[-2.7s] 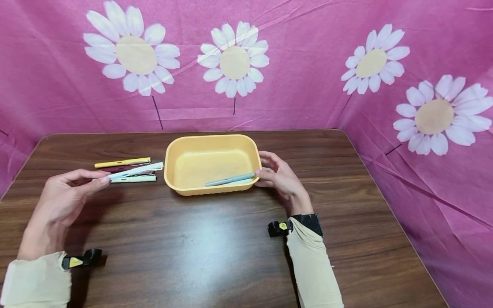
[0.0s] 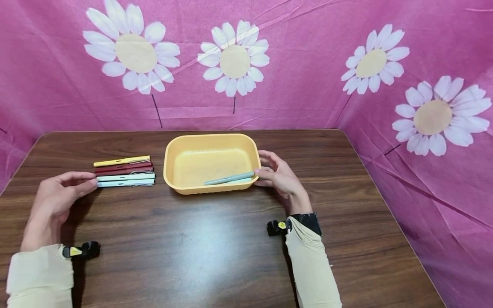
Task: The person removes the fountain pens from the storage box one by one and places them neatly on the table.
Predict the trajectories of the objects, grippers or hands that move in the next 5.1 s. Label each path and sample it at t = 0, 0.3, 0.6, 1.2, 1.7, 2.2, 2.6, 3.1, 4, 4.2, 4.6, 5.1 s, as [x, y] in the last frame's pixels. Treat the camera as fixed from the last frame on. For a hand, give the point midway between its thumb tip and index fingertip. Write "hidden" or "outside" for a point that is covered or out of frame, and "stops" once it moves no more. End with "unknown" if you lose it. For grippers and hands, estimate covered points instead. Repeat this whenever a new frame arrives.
left hand: [100, 181] [101, 175] [107, 172] [133, 165] [157, 160] [176, 157] [193, 159] [204, 160] [219, 171] [221, 174] [219, 182] [221, 180]

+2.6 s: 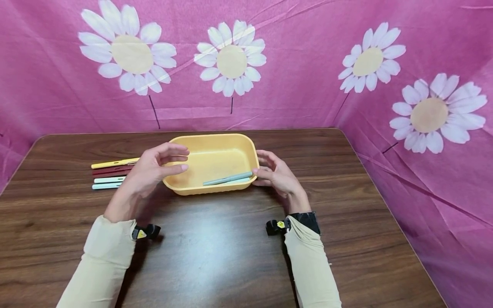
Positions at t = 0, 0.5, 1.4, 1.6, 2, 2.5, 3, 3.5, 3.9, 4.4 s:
gray-blue fountain pen: [227, 179] [227, 179] [227, 179] [227, 179] [227, 179] [227, 176] [227, 173] [226, 170] [224, 161] [215, 155]
left hand: [191, 160] [201, 160] [217, 171] [219, 174] [217, 182] [219, 180] [218, 176] [217, 167] [213, 159] [201, 152]

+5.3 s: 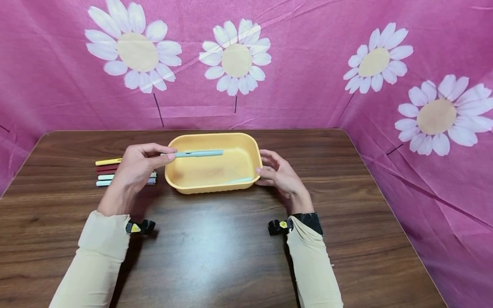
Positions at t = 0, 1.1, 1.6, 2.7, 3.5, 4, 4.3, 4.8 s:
gray-blue fountain pen: [194, 154] [152, 164] [146, 174] [130, 185] [127, 189] stops
left hand: [178, 153] [127, 166] [119, 177] [104, 190] [108, 191] [107, 190] [105, 188] [103, 188]

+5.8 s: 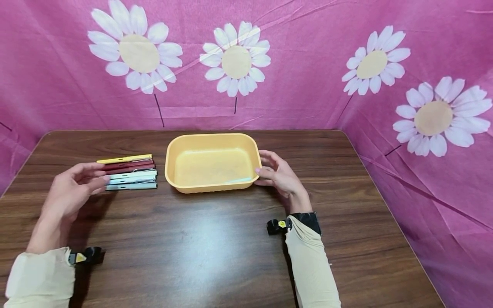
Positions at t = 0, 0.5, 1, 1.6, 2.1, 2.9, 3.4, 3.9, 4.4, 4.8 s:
left hand: [107, 172] [132, 165] [157, 160] [176, 158] [201, 161] [211, 164] [220, 175] [221, 183] [217, 184] [219, 177]

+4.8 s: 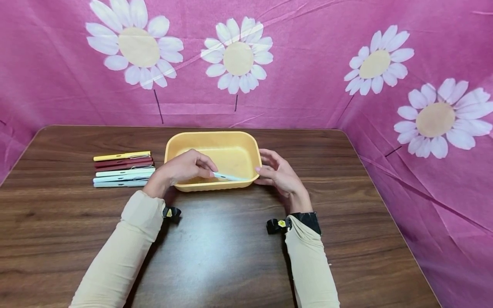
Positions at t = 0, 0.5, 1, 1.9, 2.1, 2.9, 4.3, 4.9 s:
pale mint fountain pen: [226, 177] [222, 172] [220, 164] [214, 157] [211, 156] [199, 156] [167, 158] [148, 157]
left hand: [219, 176] [216, 171] [214, 162] [204, 155] [202, 154] [188, 154] [152, 157] [131, 157]

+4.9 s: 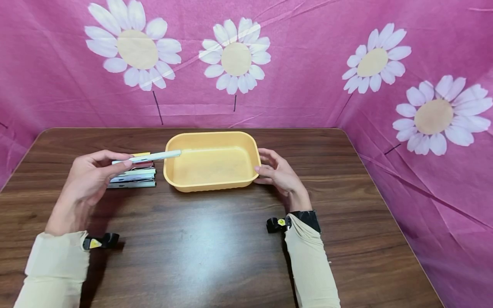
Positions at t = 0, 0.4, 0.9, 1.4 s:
pale mint fountain pen: [147, 157] [134, 158] [120, 152] hidden
left hand: [131, 158] [119, 159] [102, 154] unknown

